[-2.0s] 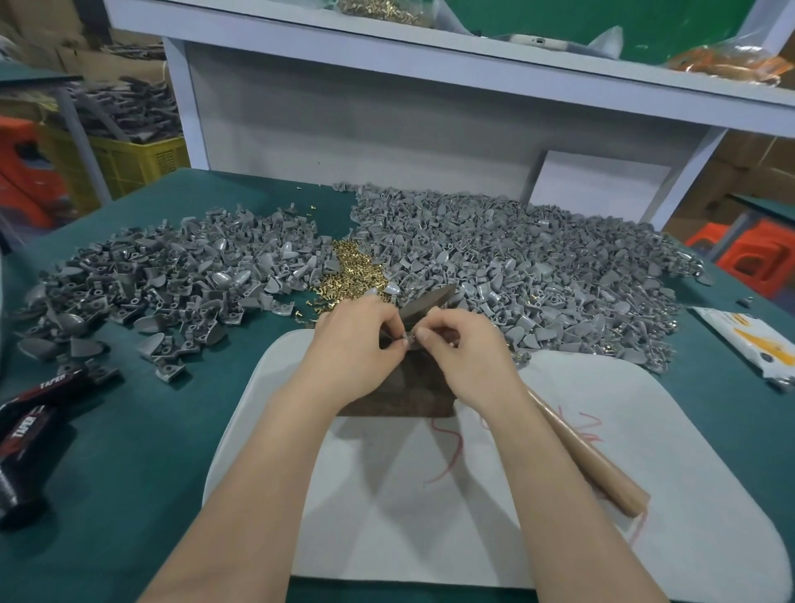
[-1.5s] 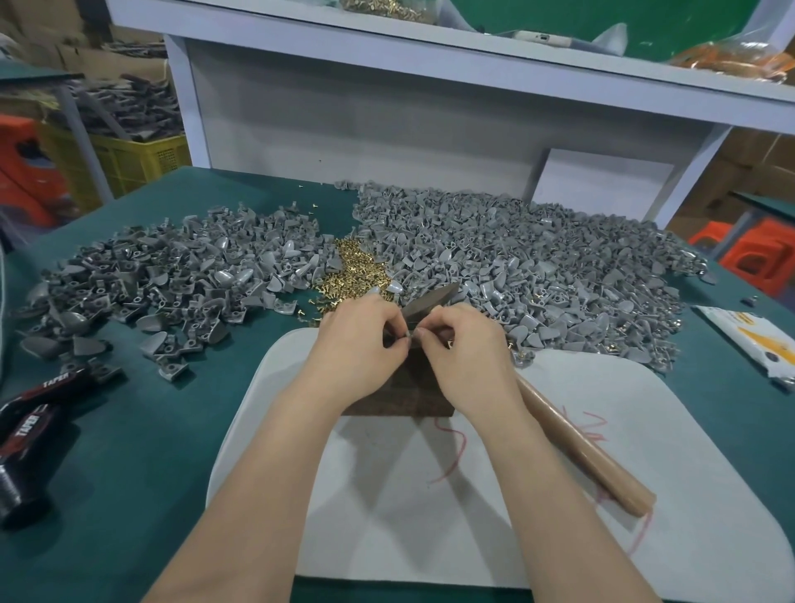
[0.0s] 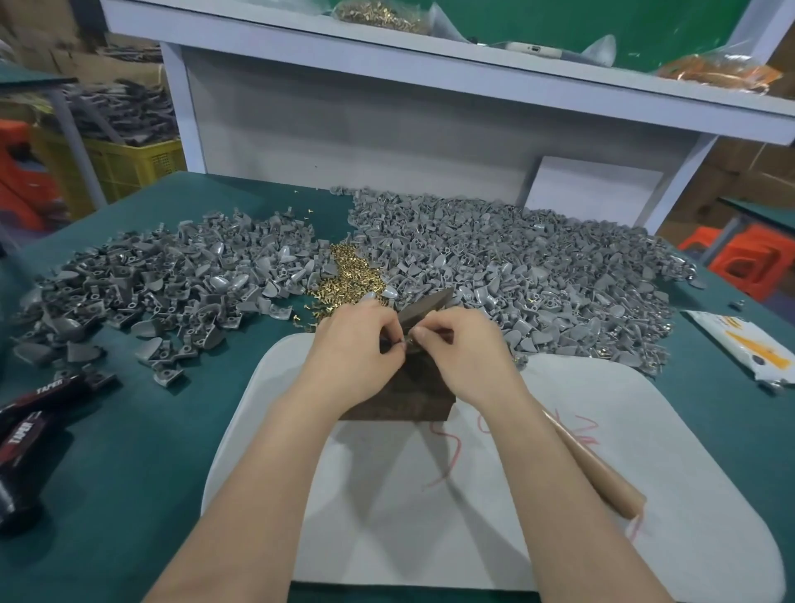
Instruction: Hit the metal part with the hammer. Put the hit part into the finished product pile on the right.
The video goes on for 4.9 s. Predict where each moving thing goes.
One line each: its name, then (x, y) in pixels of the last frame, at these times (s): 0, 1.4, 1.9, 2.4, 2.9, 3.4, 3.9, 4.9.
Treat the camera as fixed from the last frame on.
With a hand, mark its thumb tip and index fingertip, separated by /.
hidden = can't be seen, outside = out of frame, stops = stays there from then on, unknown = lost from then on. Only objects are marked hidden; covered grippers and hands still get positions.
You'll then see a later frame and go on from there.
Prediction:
wooden-handled hammer: (548, 419) (548, 419) (483, 329) (499, 346) (543, 393) (481, 338) (466, 366) (466, 366)
small gray metal part: (407, 341) (405, 343) (406, 342) (406, 343) (403, 342) (409, 341) (402, 336) (432, 276)
left hand: (405, 339)/(403, 346) (402, 339)/(400, 343) (396, 336)/(393, 343) (398, 338)/(392, 345) (396, 338)/(392, 347) (399, 334)/(399, 340) (399, 330)/(396, 334) (382, 299)/(382, 278)
right hand: (415, 329)/(407, 341) (414, 331)/(407, 334) (472, 331)/(485, 338) unknown

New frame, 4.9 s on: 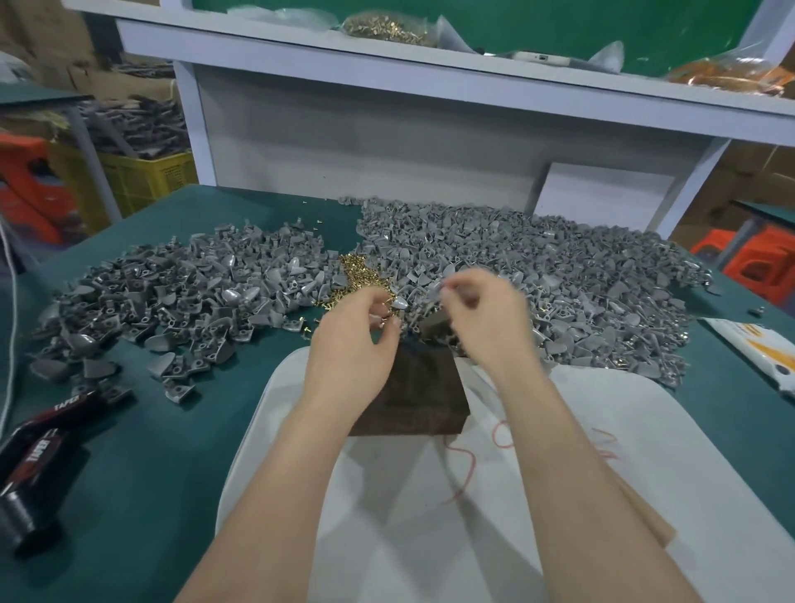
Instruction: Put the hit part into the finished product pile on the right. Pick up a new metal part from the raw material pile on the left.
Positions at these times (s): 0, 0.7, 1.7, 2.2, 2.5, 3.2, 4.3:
small gray metal part: hidden hidden (304, 279) (354, 280) (433, 341) (428, 345) (421, 354)
left hand: (393, 312)/(393, 291) (246, 301)/(236, 280) (314, 279)/(313, 265) (341, 275)/(336, 273) (427, 339)/(429, 337) (426, 330)/(431, 334) (423, 354)/(420, 357)
right hand: (441, 288)/(435, 275) (301, 309)/(293, 303) (324, 318)/(326, 312) (364, 276)/(359, 281) (448, 325)/(439, 317) (430, 329)/(432, 313) (428, 344)/(425, 346)

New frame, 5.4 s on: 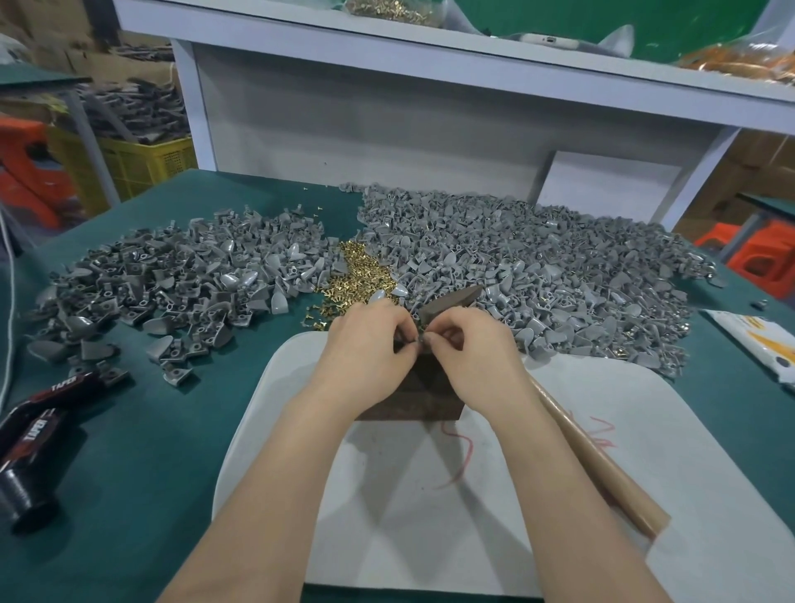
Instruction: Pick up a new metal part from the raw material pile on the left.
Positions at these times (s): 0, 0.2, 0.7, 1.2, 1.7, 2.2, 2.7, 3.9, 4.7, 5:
wooden-handled hammer: (559, 416) (559, 416) (510, 360) (517, 360) (561, 396) (560, 341) (480, 330) (481, 350) (469, 336) (465, 335)
left hand: (419, 337)/(417, 341) (419, 337)/(417, 341) (419, 337)/(417, 343) (404, 330)/(401, 336) (405, 333)/(402, 339) (404, 332)/(401, 341) (404, 332)/(409, 340) stops
right hand: (424, 334)/(422, 336) (427, 332)/(422, 337) (472, 311)/(463, 315) (486, 348)/(491, 335) (492, 338)/(474, 297) (522, 300)/(516, 245) (419, 331)/(412, 316) (429, 319)/(414, 312) (420, 330)/(414, 325) (417, 328)/(411, 327)

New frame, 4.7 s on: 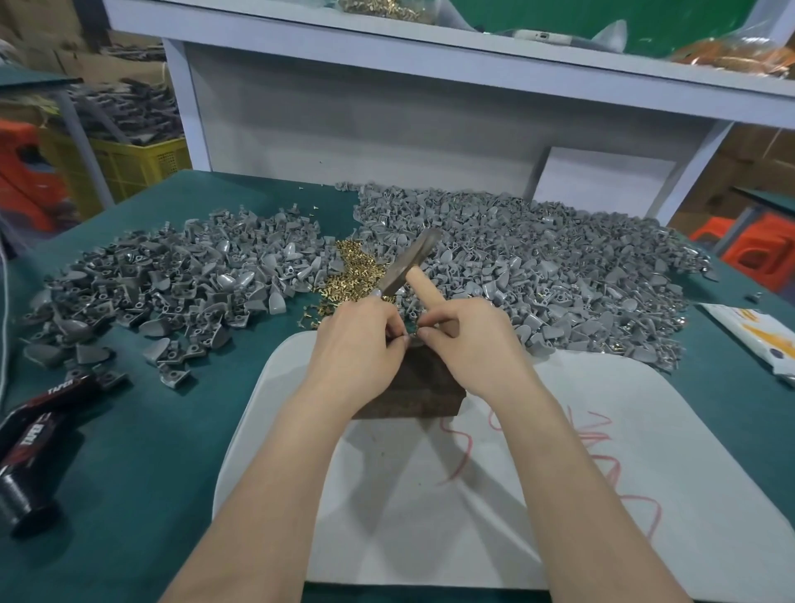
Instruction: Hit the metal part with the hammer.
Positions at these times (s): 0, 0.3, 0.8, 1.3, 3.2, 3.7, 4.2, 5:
wooden-handled hammer: (466, 333) (462, 332) (459, 335) (490, 335) (467, 369) stops
small gray metal part: (412, 337) (411, 336) (410, 337) (409, 336) (395, 297) hidden hidden hidden
small gray metal part: hidden hidden hidden hidden hidden hidden (320, 248) (278, 245)
left hand: (408, 333)/(406, 337) (406, 333)/(406, 338) (408, 334)/(404, 338) (400, 328)/(399, 335) (391, 305)/(401, 292) (263, 234)/(251, 196) (308, 242)/(317, 248) (267, 249)/(269, 246)
right hand: (418, 328)/(412, 323) (415, 326)/(408, 325) (416, 323)/(411, 324) (461, 325)/(448, 269) (398, 291)/(391, 292) unknown

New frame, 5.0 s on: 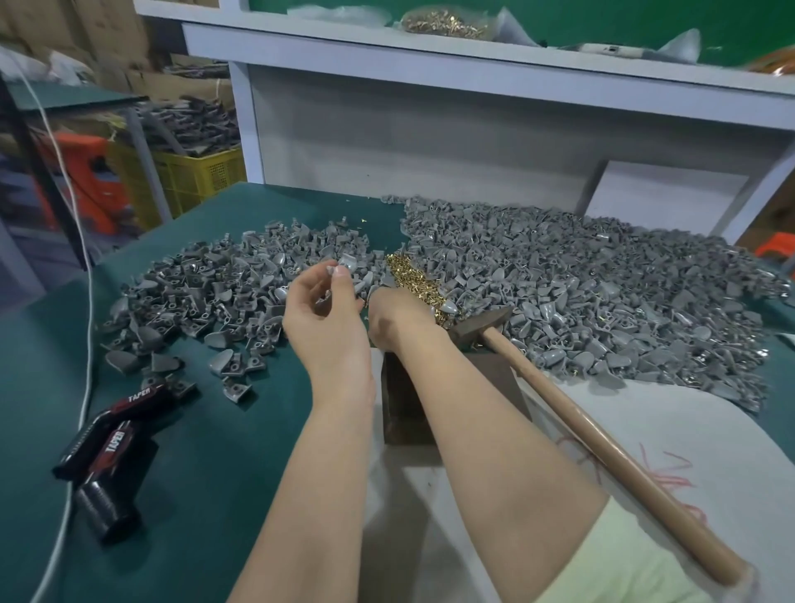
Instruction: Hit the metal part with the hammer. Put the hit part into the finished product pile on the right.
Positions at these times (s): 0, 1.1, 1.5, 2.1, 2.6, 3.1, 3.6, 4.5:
small gray metal part: (345, 265) (458, 318) (481, 357) (493, 323) (476, 363) stops
left hand: (334, 268)/(337, 265) (450, 317)/(451, 314) (479, 353)/(479, 350) (485, 322)/(496, 319) (477, 364)/(476, 364) (469, 362)/(476, 369) stops
right hand: (379, 324)/(376, 324) (473, 299)/(458, 292) (496, 338)/(487, 321) (494, 324)/(492, 318) (482, 353)/(480, 355) (478, 351)/(472, 355) stops

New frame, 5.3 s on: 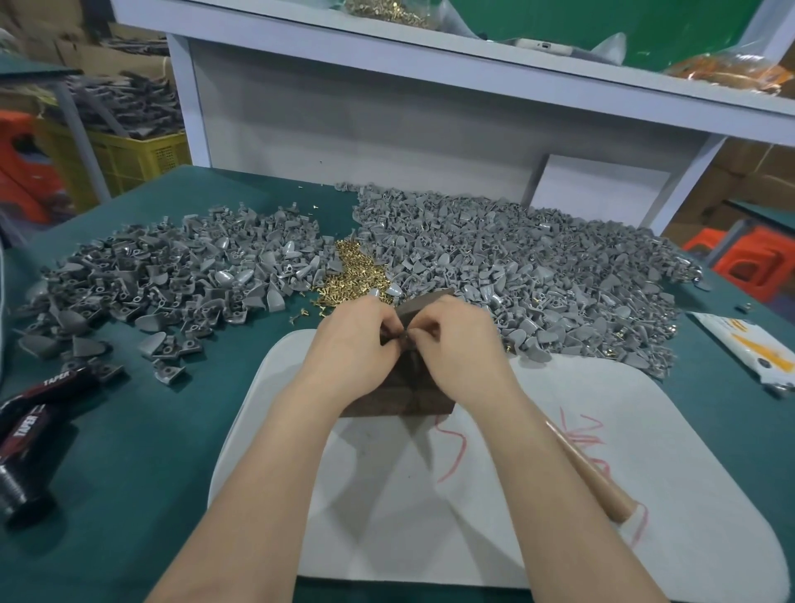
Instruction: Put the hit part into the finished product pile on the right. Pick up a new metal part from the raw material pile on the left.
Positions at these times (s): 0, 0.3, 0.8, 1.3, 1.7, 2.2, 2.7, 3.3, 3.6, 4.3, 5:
wooden-handled hammer: (558, 436) (483, 365) (531, 349) (562, 355) (549, 397) (493, 369) (453, 371) stops
small gray metal part: (406, 338) (413, 340) (406, 335) (407, 333) (403, 337) (407, 336) (444, 254) hidden hidden hidden hidden
small gray metal part: hidden hidden hidden hidden hidden hidden hidden hidden (368, 275) (292, 245) (319, 248)
left hand: (408, 332)/(406, 339) (405, 334)/(404, 340) (398, 334)/(396, 336) (401, 334)/(397, 338) (395, 335)/(397, 337) (400, 330)/(400, 332) (373, 279)/(371, 262) (255, 261)/(243, 240) (348, 268)/(351, 233) (290, 245)/(287, 238) (313, 250)/(310, 247)
right hand: (415, 323)/(406, 326) (459, 356)/(459, 349) (487, 319)/(481, 269) (490, 319)/(472, 251) (474, 342)/(437, 292) (450, 338)/(447, 324) (434, 255)/(437, 238) (275, 293)/(275, 299) (369, 273)/(376, 271) (365, 289)/(357, 285) (352, 287)/(356, 296)

